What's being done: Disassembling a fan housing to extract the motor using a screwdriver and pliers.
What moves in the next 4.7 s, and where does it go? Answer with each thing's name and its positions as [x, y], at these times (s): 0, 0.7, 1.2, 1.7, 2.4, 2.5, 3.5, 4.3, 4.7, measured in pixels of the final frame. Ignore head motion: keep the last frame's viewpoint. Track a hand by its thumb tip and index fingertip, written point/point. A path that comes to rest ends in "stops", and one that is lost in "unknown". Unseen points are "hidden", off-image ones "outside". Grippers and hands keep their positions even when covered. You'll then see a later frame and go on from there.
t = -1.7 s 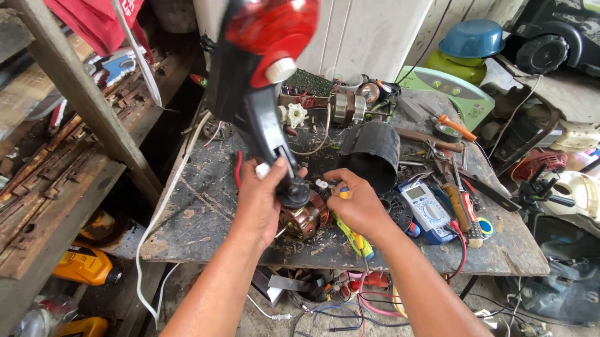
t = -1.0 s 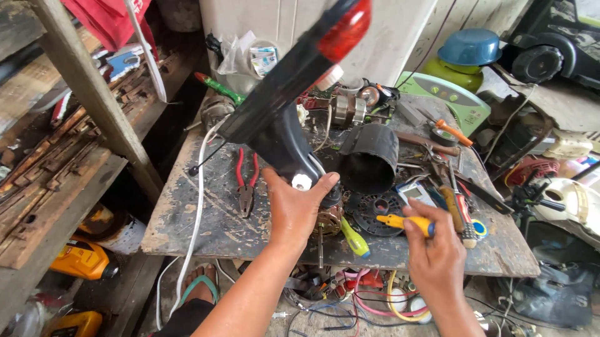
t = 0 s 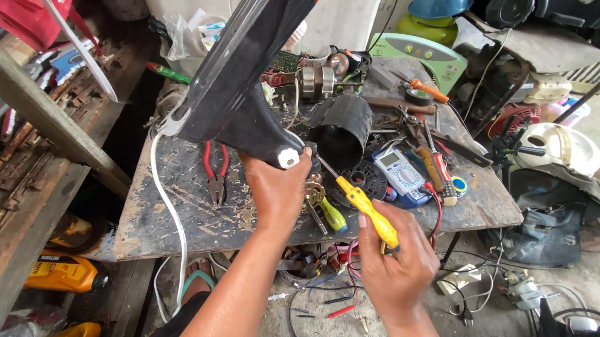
black and red fan housing: [239, 89] [240, 88] [240, 90] [239, 89] [237, 90] [234, 93] [230, 96] [225, 104] [228, 104]
yellow screwdriver: [364, 204] [341, 201] [353, 199] [350, 197] [346, 196] [351, 196] [347, 190] [338, 181] [334, 181]
left hand: [307, 149]/[261, 140] [308, 150]/[278, 150] [308, 154]/[295, 164] [308, 155]/[290, 159] [307, 156]/[293, 163] [306, 158]/[286, 159] [309, 157]/[291, 158] [305, 160]/[287, 159] [308, 159]/[294, 159]
right hand: [367, 215]/[375, 206] [345, 226]/[343, 212] [368, 211]/[349, 230] [362, 211]/[363, 205] [358, 211]/[346, 186] [354, 207]/[351, 187] [349, 201]/[348, 187] [347, 197]/[336, 180] [346, 202]/[330, 176]

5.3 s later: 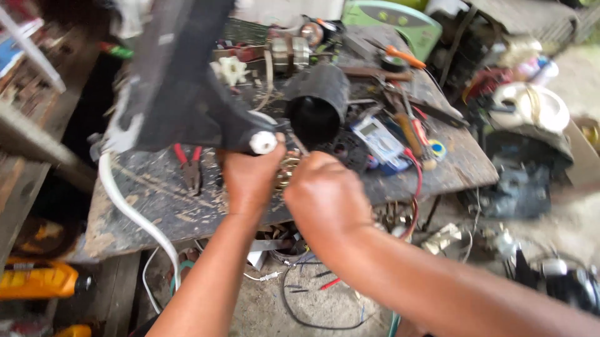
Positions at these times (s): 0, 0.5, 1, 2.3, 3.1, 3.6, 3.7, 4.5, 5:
black and red fan housing: [183, 82] [185, 76] [172, 55] [191, 52] [272, 48] [287, 132] [289, 138] [280, 168] [281, 167]
yellow screwdriver: [305, 153] [320, 168] [309, 169] [301, 176] [216, 153] [228, 214] [245, 225] [327, 247] [360, 221]
fan motor with shaft: [286, 172] [288, 176] [285, 173] [278, 176] hidden hidden hidden [161, 117] [161, 117]
left hand: [283, 145]/[262, 142] [276, 146]/[254, 144] [283, 124]/[256, 119] [267, 134]/[253, 133] [225, 135]/[214, 103] [221, 162]/[216, 110] [224, 166]/[214, 109] [217, 176]/[199, 128] [245, 232]/[203, 196]
right hand: [312, 170]/[301, 152] [311, 182]/[309, 152] [281, 176]/[289, 154] [283, 179]/[288, 148] [200, 147]/[225, 127] [209, 192]/[215, 182] [223, 207]/[235, 188] [315, 243]/[309, 226] [346, 222]/[335, 199]

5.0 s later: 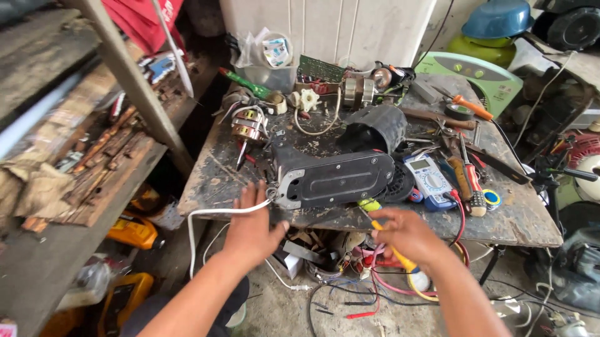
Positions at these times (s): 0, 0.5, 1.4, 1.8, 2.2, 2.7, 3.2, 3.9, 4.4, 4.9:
black and red fan housing: [328, 178] [336, 175] [334, 173] [341, 168] [341, 169] [342, 167] [343, 167] [344, 165] [346, 162] [344, 158]
yellow screwdriver: [389, 242] [389, 219] [405, 218] [406, 219] [369, 222] [359, 223] [359, 224] [348, 223] [347, 219] [346, 211]
left hand: [287, 224]/[263, 187] [301, 202]/[288, 161] [301, 190]/[296, 165] [315, 196]/[312, 163] [311, 196]/[314, 161] [310, 193]/[313, 164] [317, 191]/[312, 166] [317, 190]/[313, 163] stops
right hand: [375, 238]/[370, 217] [384, 229]/[375, 210] [398, 231]/[392, 203] [400, 228]/[397, 211] [368, 232]/[366, 219] [357, 233]/[357, 223] [357, 235]/[357, 225] [344, 232]/[347, 217] [347, 230]/[353, 231] [351, 226]/[359, 223]

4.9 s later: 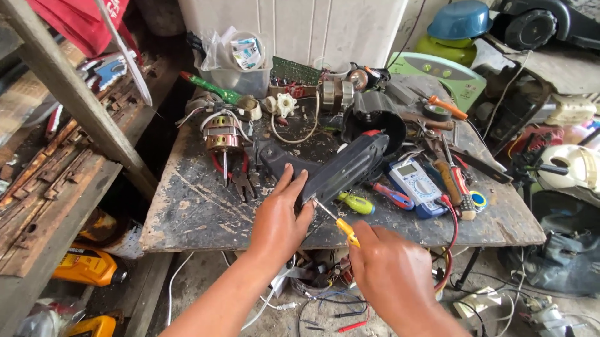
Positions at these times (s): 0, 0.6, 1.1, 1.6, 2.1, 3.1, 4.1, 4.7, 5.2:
yellow screwdriver: [346, 230] [354, 235] [353, 236] [348, 234] [351, 238] [346, 229] [358, 237] [359, 238] [355, 233]
left hand: [312, 204]/[304, 173] [313, 202]/[306, 171] [314, 202]/[308, 171] [310, 201]/[317, 196] stops
right hand: [353, 247]/[362, 244] [358, 246]/[364, 239] [352, 246]/[368, 253] [351, 247]/[358, 264] [354, 248]/[365, 257] [357, 248]/[361, 235] [363, 249]/[359, 235] [366, 252]/[363, 239] [375, 251]/[364, 234]

